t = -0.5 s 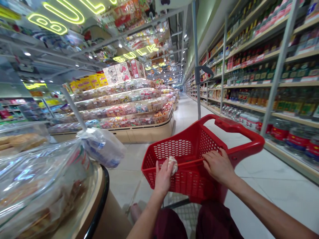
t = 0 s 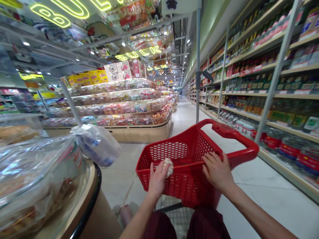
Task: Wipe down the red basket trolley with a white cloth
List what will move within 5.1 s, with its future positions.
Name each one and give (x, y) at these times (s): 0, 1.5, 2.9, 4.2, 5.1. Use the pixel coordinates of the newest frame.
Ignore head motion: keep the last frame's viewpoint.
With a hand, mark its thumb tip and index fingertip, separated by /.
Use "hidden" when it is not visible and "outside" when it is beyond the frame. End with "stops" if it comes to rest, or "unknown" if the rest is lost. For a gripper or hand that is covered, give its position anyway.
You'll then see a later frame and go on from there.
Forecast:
white cloth: (168, 166) (188, 164) (196, 162) (157, 192) (155, 193)
left hand: (159, 173)/(166, 164) (181, 171)/(185, 160) (179, 180)/(179, 163) (137, 186)/(144, 170) (153, 195)/(155, 198)
right hand: (204, 163)/(201, 157) (201, 167)/(195, 159) (207, 164)/(201, 162) (151, 194)/(148, 197) (158, 196)/(152, 186)

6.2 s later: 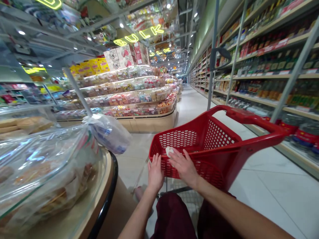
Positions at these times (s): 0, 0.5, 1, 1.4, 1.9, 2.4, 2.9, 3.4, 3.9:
white cloth: (170, 152) (180, 166) (193, 172) (199, 162) (208, 150) (222, 169) (230, 154) (261, 128) (243, 134)
red basket trolley: (202, 151) (199, 151) (200, 151) (198, 148) (196, 147) (196, 150) (195, 149) stops
left hand: (159, 170)/(161, 157) (166, 168)/(169, 155) (173, 169)/(178, 155) (181, 169)/(186, 155) (189, 169)/(195, 155) (196, 169)/(203, 153) (197, 167)/(204, 152) (192, 168)/(197, 151) (194, 170)/(198, 151)
right hand: (175, 170)/(169, 168) (182, 173)/(178, 171) (194, 175)/(188, 171) (204, 173)/(197, 169) (216, 171)/(207, 167) (227, 172)/(218, 169) (246, 166)/(233, 161) (255, 140)/(243, 136) (245, 141)/(236, 137)

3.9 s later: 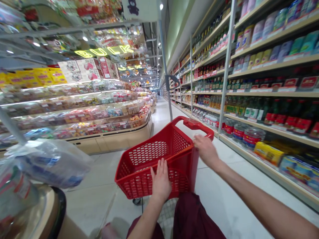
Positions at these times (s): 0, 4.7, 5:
white cloth: (195, 140) hidden (112, 175)
red basket trolley: (162, 161) (123, 172) (123, 172)

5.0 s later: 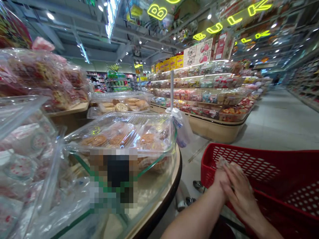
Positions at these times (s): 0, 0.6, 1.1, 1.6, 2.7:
white cloth: (222, 164) outside outside outside outside
red basket trolley: (264, 186) (305, 198) (298, 187) (318, 185) outside
left hand: (235, 161)/(243, 166) (252, 186)/(244, 186) (260, 186)/(250, 183) (274, 190)/(268, 191) (261, 186)/(255, 184)
right hand: (226, 182)/(223, 167) outside outside outside outside

